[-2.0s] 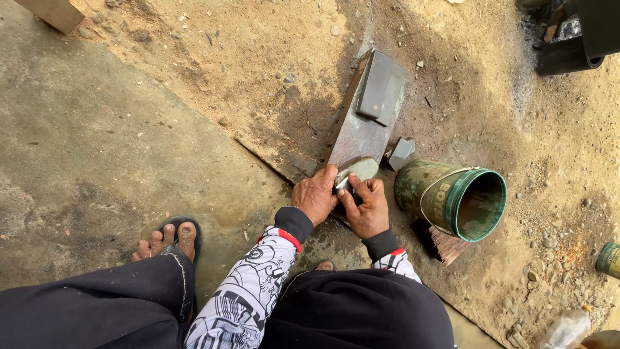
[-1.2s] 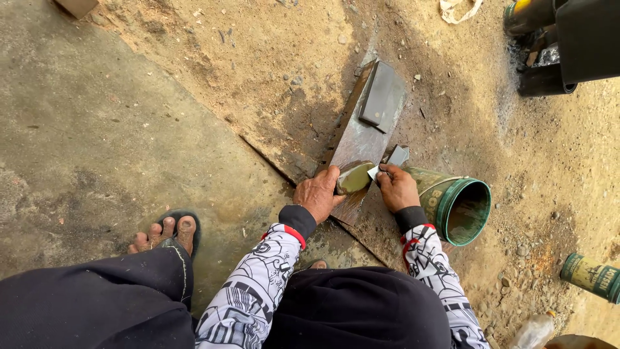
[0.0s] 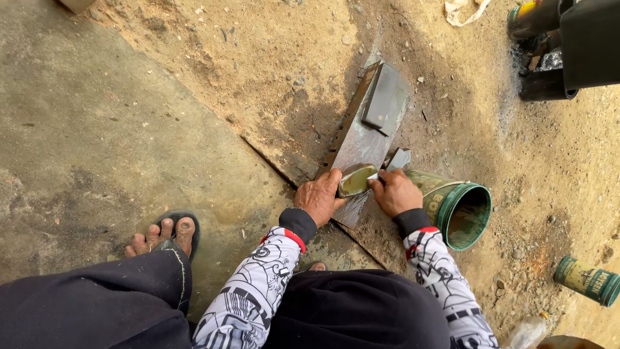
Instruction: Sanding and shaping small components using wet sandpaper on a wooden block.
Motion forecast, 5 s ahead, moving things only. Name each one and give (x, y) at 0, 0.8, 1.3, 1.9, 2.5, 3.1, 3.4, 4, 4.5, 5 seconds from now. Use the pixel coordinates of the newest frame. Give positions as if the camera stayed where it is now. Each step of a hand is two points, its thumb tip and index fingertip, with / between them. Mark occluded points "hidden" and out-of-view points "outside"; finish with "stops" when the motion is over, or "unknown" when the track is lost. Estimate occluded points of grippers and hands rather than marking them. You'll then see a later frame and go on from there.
flat dark metal plane blade: (376, 179) (402, 196) (369, 189) (362, 193) (354, 198) (369, 183) (377, 180) (380, 183) (357, 195) (379, 184)
right hand: (371, 180)/(379, 175) (409, 172)/(394, 181) (372, 183)/(375, 176) (352, 192)/(361, 179) (353, 190)/(360, 179) (369, 178)/(378, 172) (373, 176)/(382, 171) (372, 181)/(380, 174) (354, 188)/(363, 176) (373, 179)/(380, 172)

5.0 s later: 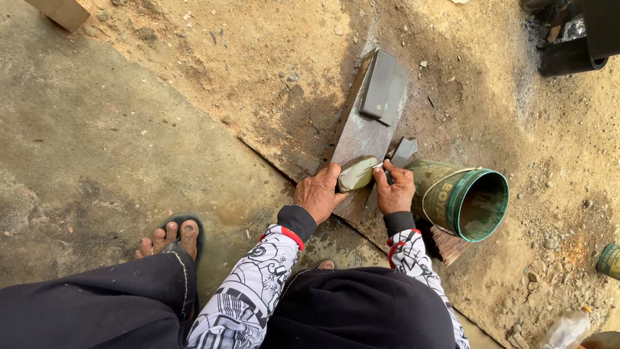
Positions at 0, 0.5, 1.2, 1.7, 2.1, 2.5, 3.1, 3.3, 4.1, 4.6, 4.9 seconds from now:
flat dark metal plane blade: (383, 175) (410, 189) (378, 171) (378, 170) (371, 176) (363, 179) (408, 168) (395, 192) (375, 180) (358, 192) (358, 188)
right hand: (375, 171)/(383, 163) (413, 170)/(407, 163) (371, 177)/(381, 166) (370, 173)/(379, 169) (363, 180)/(374, 171) (361, 182)/(373, 177) (404, 168)/(412, 171) (408, 167)/(397, 174) (373, 178)/(380, 170) (352, 189)/(358, 175) (358, 184)/(364, 172)

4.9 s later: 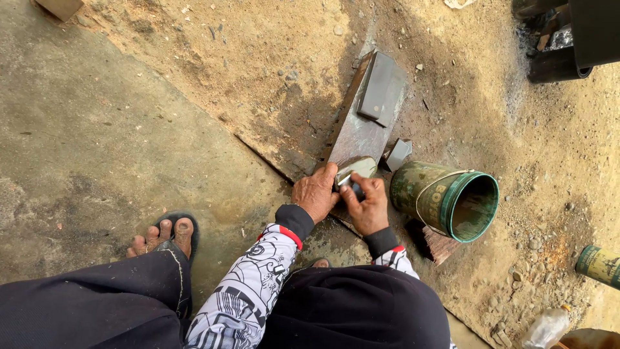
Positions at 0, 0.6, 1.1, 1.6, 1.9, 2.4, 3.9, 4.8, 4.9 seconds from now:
flat dark metal plane blade: (353, 189) (405, 192) (380, 173) (357, 187) (394, 223) (385, 238) (388, 243) (394, 231) (396, 227)
left hand: (339, 192)/(330, 172) (341, 194)/(331, 173) (341, 194)/(330, 175) (341, 194)/(329, 174) (337, 197)/(327, 164) (405, 229)/(408, 199) (414, 235)/(414, 211) (409, 227)/(417, 209) (404, 227)/(417, 215)
right hand: (353, 185)/(359, 173) (409, 168)/(407, 166) (382, 172)/(384, 165) (352, 195)/(362, 182) (411, 197)/(391, 196) (404, 222)/(390, 213) (405, 223)/(394, 210) (410, 221)/(401, 206) (411, 224)/(405, 213)

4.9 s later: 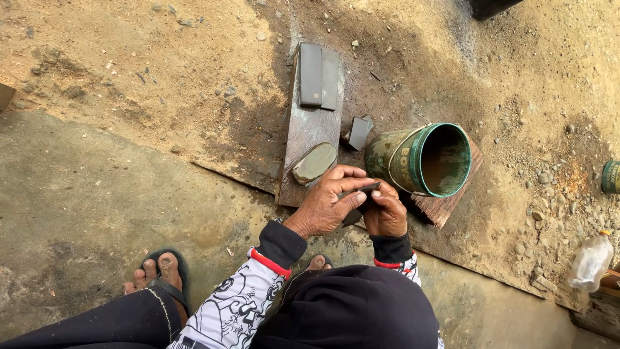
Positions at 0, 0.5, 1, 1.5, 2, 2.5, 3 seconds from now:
flat dark metal plane blade: (360, 202) (363, 202) (361, 204) (359, 206) (356, 213) (355, 214) (338, 162)
left hand: (362, 199)/(372, 183) (361, 200)/(365, 187) (359, 198)/(357, 188) (359, 197)/(358, 187) (364, 201)/(370, 181) (363, 202)/(367, 183) (291, 138)/(287, 122)
right hand: (378, 194)/(368, 185) (378, 196)/(370, 191) (376, 196)/(367, 190) (375, 195)/(366, 189) (373, 196)/(360, 185) (371, 196)/(359, 186) (340, 157)/(344, 152)

